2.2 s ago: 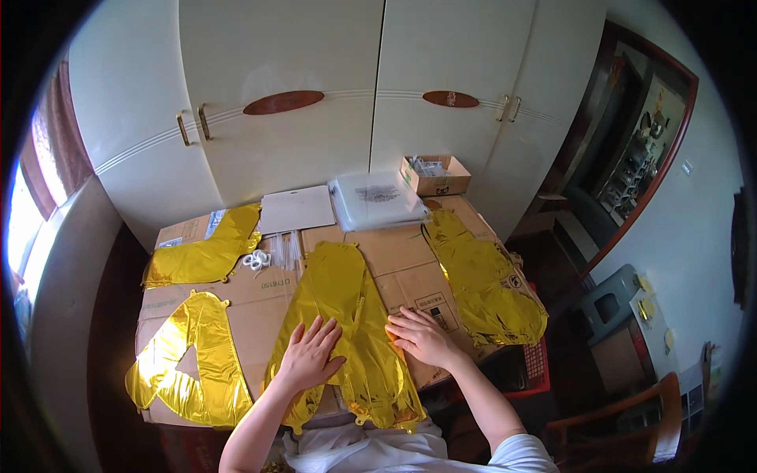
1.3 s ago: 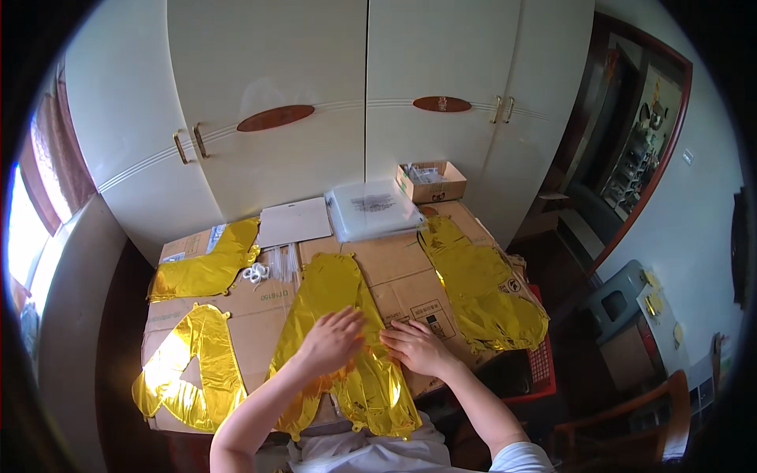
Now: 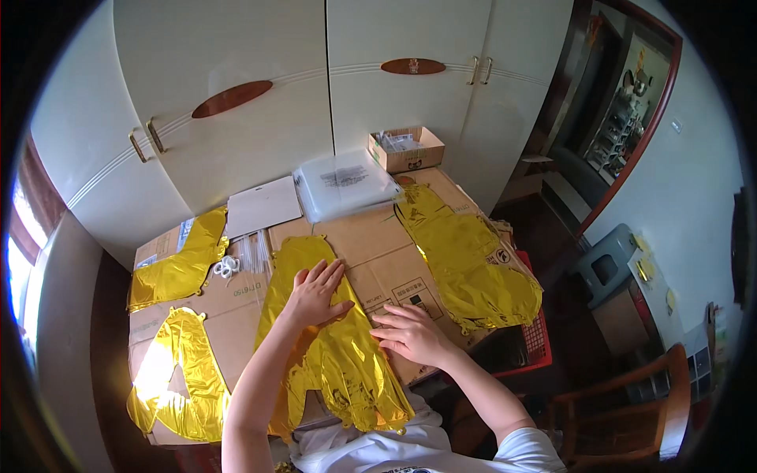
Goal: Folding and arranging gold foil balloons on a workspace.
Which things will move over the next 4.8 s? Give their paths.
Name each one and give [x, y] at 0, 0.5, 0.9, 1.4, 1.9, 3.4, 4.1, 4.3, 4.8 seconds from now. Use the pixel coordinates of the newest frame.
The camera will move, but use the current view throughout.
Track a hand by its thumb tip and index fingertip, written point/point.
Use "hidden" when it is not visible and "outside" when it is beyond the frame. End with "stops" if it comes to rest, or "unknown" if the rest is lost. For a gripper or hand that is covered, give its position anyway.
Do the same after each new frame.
gold foil letter A balloon: [325, 335] [326, 336] [328, 335] [329, 334] [328, 329] [309, 337] [321, 325] [318, 331] [326, 330]
right hand: [382, 347]/[374, 333] [383, 363]/[370, 336] [386, 369]/[375, 338] [387, 368]/[376, 340] [386, 363]/[376, 342] [352, 349]/[340, 333] [305, 340]/[309, 327] [307, 328]/[306, 322] [312, 332]/[312, 327]

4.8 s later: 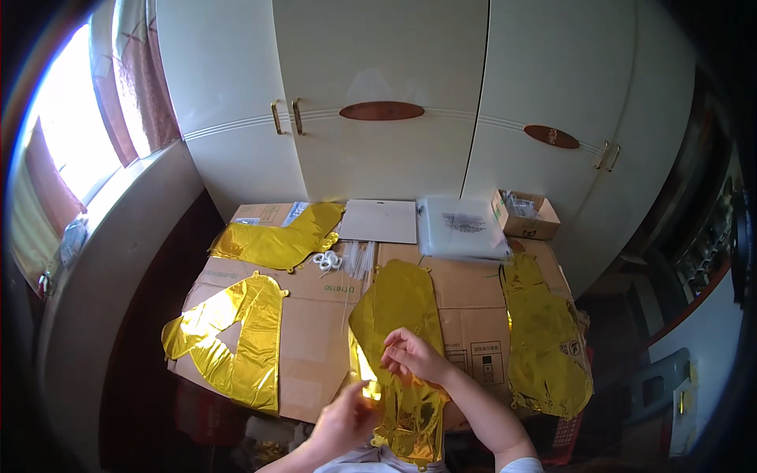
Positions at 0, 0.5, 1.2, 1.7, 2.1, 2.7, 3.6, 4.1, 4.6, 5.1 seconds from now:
gold foil letter A balloon: [400, 355] [407, 355] [416, 356] stops
left hand: [374, 414]/[365, 383] [379, 366]/[371, 333] [394, 361]/[394, 322] [398, 357]/[401, 316] [396, 362]/[398, 310] stops
right hand: [386, 351]/[386, 346] [405, 358]/[403, 349] [423, 363]/[417, 359] [432, 359]/[432, 358] [431, 359]/[431, 359] [426, 364]/[430, 359] [409, 380]/[406, 368] [392, 407]/[383, 390] [390, 420]/[376, 406] [391, 415]/[381, 390]

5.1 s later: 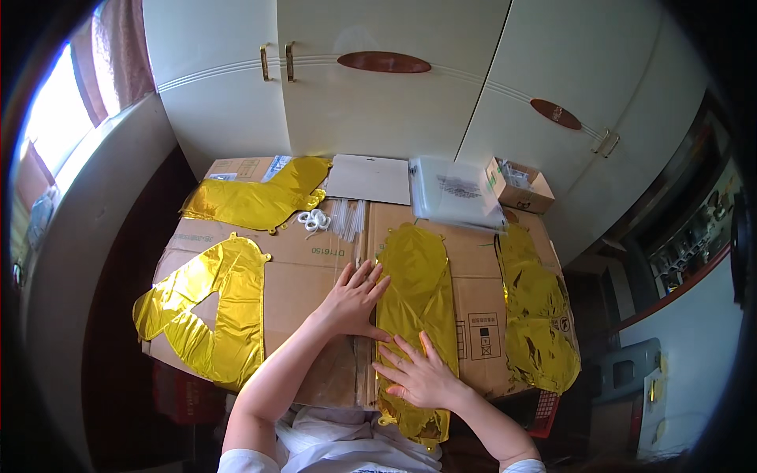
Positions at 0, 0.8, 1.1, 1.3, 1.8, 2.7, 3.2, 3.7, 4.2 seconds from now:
right hand: [387, 391]/[374, 364] [385, 390]/[368, 373] [385, 390]/[368, 373] [384, 390]/[368, 374] [385, 389]/[368, 373] [384, 386]/[372, 358] [439, 296]/[440, 279] [426, 274]/[425, 258] [426, 274]/[426, 257]

